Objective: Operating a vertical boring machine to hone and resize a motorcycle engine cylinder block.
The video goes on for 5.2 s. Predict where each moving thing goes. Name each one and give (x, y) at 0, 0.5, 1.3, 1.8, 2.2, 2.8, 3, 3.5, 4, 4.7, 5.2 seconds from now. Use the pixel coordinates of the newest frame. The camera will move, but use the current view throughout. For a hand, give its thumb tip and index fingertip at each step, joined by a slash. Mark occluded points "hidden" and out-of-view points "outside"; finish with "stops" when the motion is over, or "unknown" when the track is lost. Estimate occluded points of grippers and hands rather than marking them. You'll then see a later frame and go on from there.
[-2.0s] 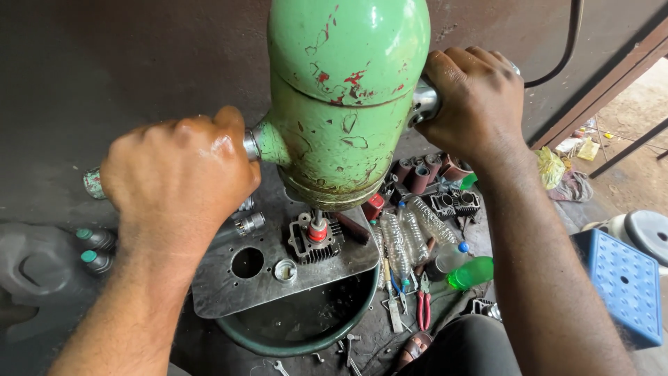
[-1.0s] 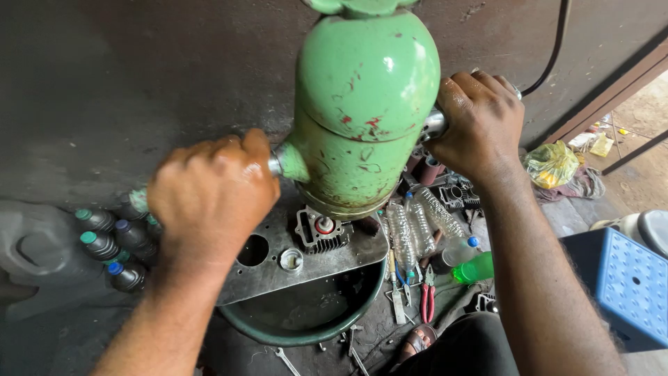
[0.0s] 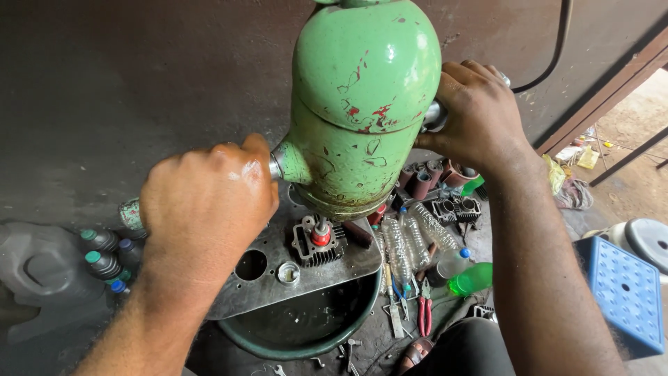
green two-handled drill machine: (358, 120) (357, 120) (346, 118) (391, 60) (275, 97) stops
red-topped sandpaper honing tool: (320, 236) (320, 236) (320, 236) (328, 233) (333, 231) (339, 229) (305, 244) (254, 263) (228, 285) stops
clear oil bottle with teal cap: hidden hidden hidden (358, 178) (358, 178) (358, 178) (358, 178) (398, 217) (440, 258) (441, 286) (444, 278)
finned engine cylinder block: (318, 244) (318, 244) (318, 244) (318, 244) (318, 244) (318, 244) (318, 244) (318, 244) (318, 244) (345, 258) (355, 255)
left hand: (256, 172)/(244, 174) (244, 170)/(241, 173) (239, 117)/(251, 113) (282, 95)/(275, 37) (305, 242)/(300, 220) (349, 251)/(331, 225) (297, 263)/(288, 240) (248, 273)/(239, 260) (317, 251)/(313, 250) (334, 291)/(321, 246) (345, 280)/(339, 240)
right hand: (400, 141)/(419, 87) (404, 142)/(427, 98) (409, 188)/(446, 122) (329, 246)/(322, 230) (339, 244)/(348, 233) (367, 199)/(357, 180) (383, 190)/(398, 172) (389, 174)/(385, 166) (424, 249)/(414, 220) (411, 277)/(400, 251) (412, 263)/(404, 244)

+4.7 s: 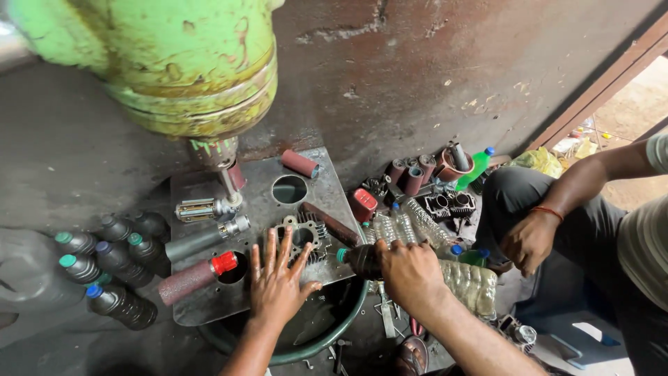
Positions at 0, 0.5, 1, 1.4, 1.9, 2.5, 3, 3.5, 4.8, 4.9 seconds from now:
small silver piston: (279, 269) (279, 269) (279, 269) (279, 269) (279, 269) (279, 269) (279, 269) (279, 269) (276, 237) (276, 237)
clear oil bottle with teal cap: (420, 274) (424, 265) (425, 259) (419, 269) (423, 276) (435, 271) (442, 257) (438, 259) (398, 262) (397, 261)
finned engine cylinder block: (303, 239) (312, 236) (315, 227) (309, 235) (308, 236) (318, 230) (320, 234) (316, 235) (302, 242) (302, 242)
left hand: (316, 283)/(303, 236) (328, 271)/(322, 230) (318, 251)/(298, 223) (309, 251)/(291, 226) (313, 273)/(301, 244) (314, 244)/(296, 227) (291, 233)/(295, 237) (290, 234)/(297, 235) (282, 252)/(275, 229) (283, 252)/(280, 228)
right hand: (395, 267)/(384, 240) (396, 252)/(389, 233) (396, 250)/(390, 230) (394, 257)/(388, 238) (395, 265)/(386, 243) (404, 258)/(396, 235) (406, 248)/(397, 227) (404, 249)/(397, 227) (376, 258)/(361, 230) (377, 255)/(361, 229)

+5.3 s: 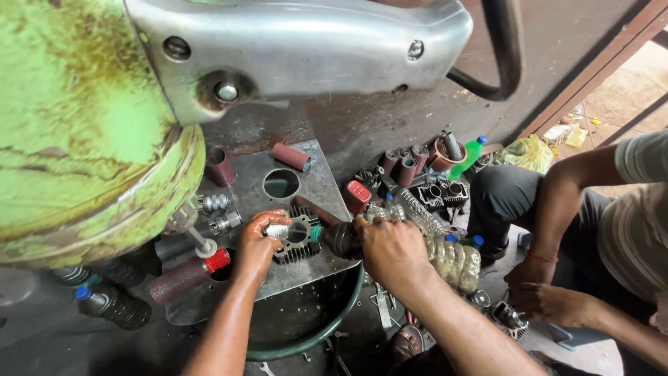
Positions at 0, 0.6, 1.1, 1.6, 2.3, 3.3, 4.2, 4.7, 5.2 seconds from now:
small silver piston: (277, 231) (281, 228) (278, 230) (277, 224) (294, 232) (292, 221) (298, 232) (302, 226) hidden
clear oil bottle with teal cap: (398, 250) (399, 253) (402, 255) (408, 255) (416, 253) (388, 205) (374, 177) (321, 134) hidden
left hand: (279, 249)/(288, 226) (275, 219)/(279, 216) (287, 242)/(289, 218) (278, 226)/(275, 213) (310, 223)/(298, 226) (300, 226)/(295, 195) (303, 238)/(296, 206) (308, 234)/(300, 208) (308, 230)/(298, 205)
right hand: (380, 243)/(363, 225) (376, 241)/(365, 224) (380, 243)/(368, 226) (380, 243)/(369, 225) (384, 237)/(379, 223) (380, 231)/(397, 186) (353, 200)/(374, 161) (320, 161)/(341, 128) (313, 220)/(321, 197)

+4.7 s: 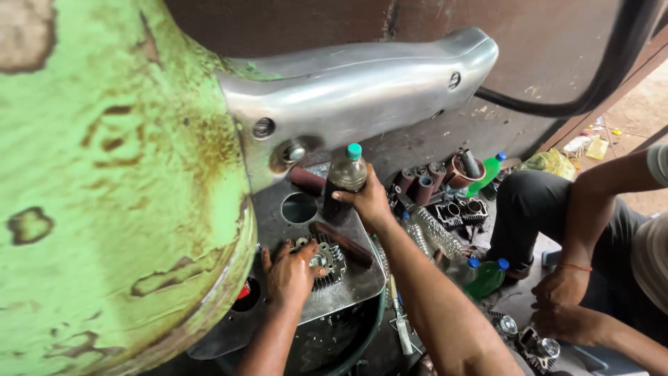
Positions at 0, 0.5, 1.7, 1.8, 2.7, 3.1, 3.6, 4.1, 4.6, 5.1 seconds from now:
clear oil bottle with teal cap: (343, 185) hidden (333, 217) stops
dark brown wooden stick: (343, 243) (343, 243) (343, 243) (343, 243) (364, 268) (324, 249) (308, 254) hidden hidden hidden
finned engine cylinder block: (323, 263) (323, 263) (320, 259) (322, 265) (316, 285) (312, 282) (319, 282) (331, 273) (327, 275) (322, 277)
left hand: (323, 268)/(314, 242) (322, 263)/(311, 236) (313, 241)/(309, 230) (312, 240)/(307, 228) (306, 260)/(299, 236) (324, 267)/(314, 237) (338, 259)/(323, 235) (343, 262)/(326, 248) (340, 263)/(327, 250) (365, 252)/(350, 238)
right hand: (335, 195)/(355, 160) (328, 253)/(334, 228) (334, 243)/(338, 234) (335, 245)/(344, 236) (375, 271)/(381, 248) (326, 249)/(329, 231) (324, 229)/(307, 219) (311, 223)/(303, 200) (346, 241)/(338, 225) (371, 259)/(365, 243)

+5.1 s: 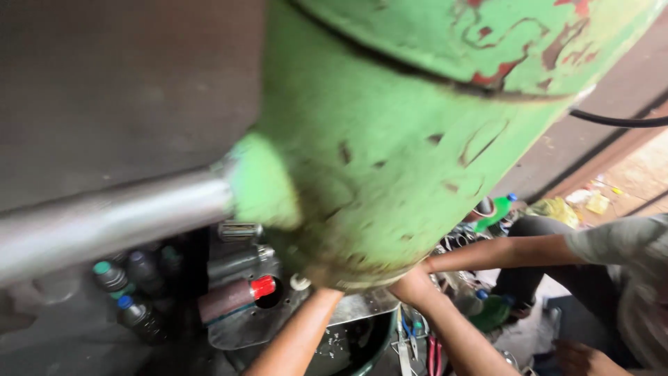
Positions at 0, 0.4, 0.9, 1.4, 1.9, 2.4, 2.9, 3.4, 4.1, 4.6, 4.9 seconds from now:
red-topped sandpaper honing tool: (235, 299) (235, 299) (234, 324) (285, 310) (351, 305) (350, 312) (362, 357) (360, 372) (380, 345) (368, 340) (371, 350)
small silver piston: hidden (413, 259) (382, 275) (381, 252) stops
left hand: (370, 270)/(356, 254) (302, 274)/(292, 256) (229, 339)/(226, 296) (289, 311)/(280, 298) (330, 301)/(335, 290) (343, 301)/(345, 280) (358, 353)/(357, 322) (368, 363)/(361, 333) (365, 358)/(369, 329) (366, 349)/(365, 325) (365, 356)/(369, 328)
right hand: (378, 277)/(373, 261) (391, 280)/(395, 271) (374, 280)/(385, 260) (344, 302)/(343, 276) (350, 297)/(343, 275) (358, 305)/(352, 294) (345, 306)/(343, 280) (344, 295)/(354, 304) (342, 289)/(357, 296) (343, 284)/(352, 281) (342, 296)/(351, 294)

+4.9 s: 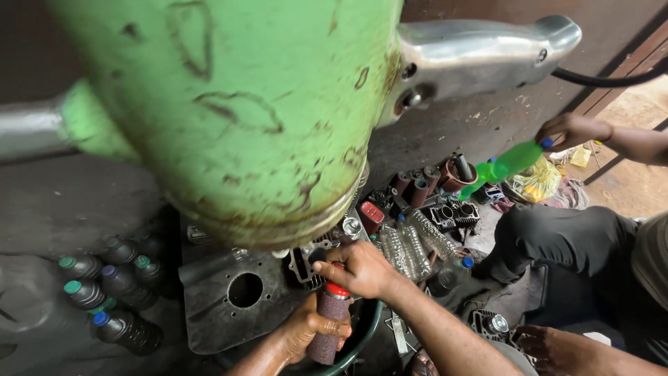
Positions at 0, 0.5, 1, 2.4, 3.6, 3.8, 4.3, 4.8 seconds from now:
red-topped sandpaper honing tool: (331, 316) (329, 323) (312, 279) (330, 279) (324, 250) (332, 254) hidden hidden
left hand: (346, 330)/(350, 304) (348, 334)/(345, 318) (341, 290)/(322, 263) (349, 293)/(343, 270) (331, 272)/(320, 237) (335, 277)/(317, 233) (329, 278)/(317, 244) (332, 277)/(324, 253)
right hand: (317, 275)/(328, 273) (317, 267)/(334, 277) (325, 279)/(326, 270) (341, 288)/(325, 249) (355, 257)/(360, 219) (322, 257)/(330, 222) (320, 250)/(304, 222) (320, 261)/(326, 242)

